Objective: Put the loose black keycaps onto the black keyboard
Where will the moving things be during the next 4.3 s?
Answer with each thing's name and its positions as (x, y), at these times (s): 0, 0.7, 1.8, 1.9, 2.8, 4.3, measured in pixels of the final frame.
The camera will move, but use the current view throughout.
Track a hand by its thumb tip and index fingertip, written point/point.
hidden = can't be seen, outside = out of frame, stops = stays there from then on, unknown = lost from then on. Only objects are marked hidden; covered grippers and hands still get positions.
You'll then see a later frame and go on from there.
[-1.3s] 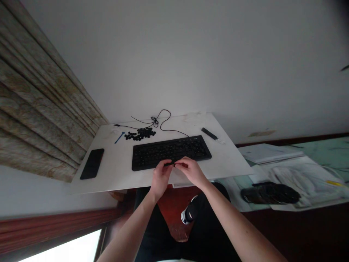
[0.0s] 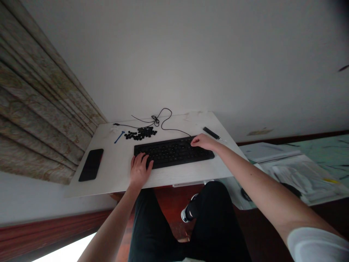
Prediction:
right hand: (191, 146)/(191, 147) (192, 145)/(192, 146) (191, 147)/(195, 145) (191, 146)/(195, 145) (214, 142)/(216, 152) (211, 141)/(213, 150)

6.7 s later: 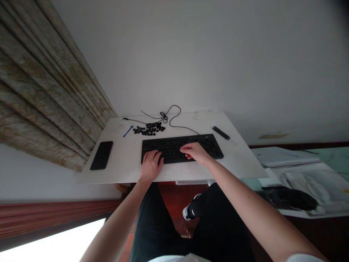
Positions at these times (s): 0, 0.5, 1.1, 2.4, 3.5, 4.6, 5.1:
black keycap: (181, 150) (172, 149) (172, 148) hidden hidden hidden hidden
left hand: (162, 159)/(162, 154) (163, 160)/(163, 154) (163, 160)/(163, 153) (164, 160)/(163, 153) (163, 160)/(163, 153) (153, 133)/(154, 132) (159, 127)/(161, 126)
right hand: (179, 151)/(179, 151) (171, 149)/(170, 150) (172, 149)/(172, 149) (175, 151)/(175, 148) (198, 136)/(200, 142) (208, 144)/(209, 145) (208, 144)/(210, 145)

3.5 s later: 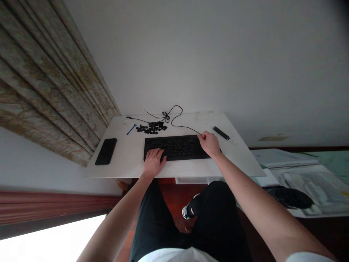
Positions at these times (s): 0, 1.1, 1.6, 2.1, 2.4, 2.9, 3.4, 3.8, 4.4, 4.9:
black keycap: hidden hidden (162, 126) (171, 140) (174, 146) (174, 152) (156, 142) (146, 140) (147, 142) hidden
left hand: (165, 157)/(165, 151) (156, 132)/(156, 131) (162, 126)/(164, 125) (170, 141)/(171, 138) (172, 147)/(173, 143) (175, 155)/(174, 150) (141, 149)/(141, 144) (144, 150)/(145, 144) stops
right hand: (199, 135)/(201, 141) (209, 143)/(210, 144) (209, 143)/(210, 144) (211, 143)/(211, 144) (195, 147)/(194, 147) (175, 153)/(174, 154) (154, 143)/(154, 145) (147, 142)/(147, 144) (147, 145)/(147, 140) (147, 145)/(149, 142)

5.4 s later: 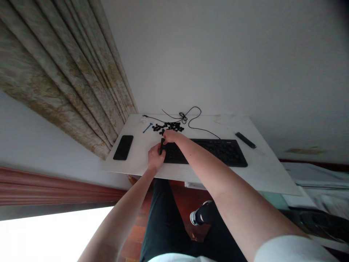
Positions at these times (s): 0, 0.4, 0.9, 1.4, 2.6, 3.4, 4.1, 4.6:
black keycap: hidden hidden hidden hidden (176, 129) (203, 146) (211, 155) (219, 153)
left hand: (163, 151)/(161, 144) (164, 150)/(163, 144) (165, 149)/(165, 145) (171, 133)/(172, 131) (174, 133)/(176, 131) (202, 150)/(199, 142) (176, 152)/(179, 150) (167, 149)/(166, 143)
right hand: (164, 146)/(165, 142) (182, 133)/(183, 135) (233, 153)/(233, 154) (227, 154)/(228, 155) (228, 154)/(228, 155) (206, 154)/(203, 144) (210, 156)/(211, 156) (220, 153)/(218, 154)

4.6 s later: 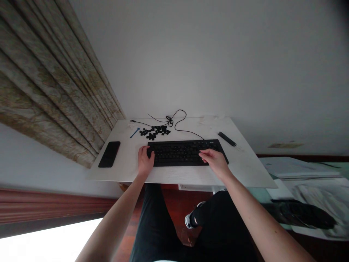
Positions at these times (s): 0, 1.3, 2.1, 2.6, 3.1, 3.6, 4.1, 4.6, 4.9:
black keycap: (200, 153) (203, 152) (187, 137) (180, 138) (186, 141) (185, 142) (183, 142) stops
left hand: (152, 152)/(151, 147) (180, 156)/(179, 148) stops
right hand: (199, 153)/(199, 154) (202, 153)/(202, 153) (187, 138)/(187, 139) (181, 139)/(180, 140) (185, 143)/(185, 143) (184, 144)/(184, 144) (183, 144)/(183, 144) stops

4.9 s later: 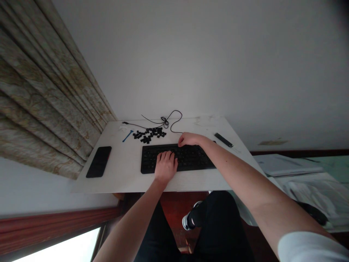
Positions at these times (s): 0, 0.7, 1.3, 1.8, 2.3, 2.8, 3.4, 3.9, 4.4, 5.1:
black keycap: hidden hidden hidden hidden hidden hidden hidden hidden (171, 147) (182, 166)
left hand: (176, 160)/(175, 155) (176, 160)/(175, 155) (176, 160)/(175, 155) (176, 160)/(175, 155) (176, 160)/(175, 155) (175, 160)/(175, 155) (162, 145)/(164, 141) (161, 138)/(165, 136) (169, 147)/(168, 144) (179, 169)/(177, 164)
right hand: (179, 148)/(178, 147) (179, 147)/(178, 147) (179, 148)/(179, 147) (179, 148)/(179, 147) (179, 149)/(178, 148) (205, 139)/(204, 142) (213, 150)/(212, 151) (213, 150)/(212, 151) (212, 150)/(212, 151) (186, 173)/(183, 165)

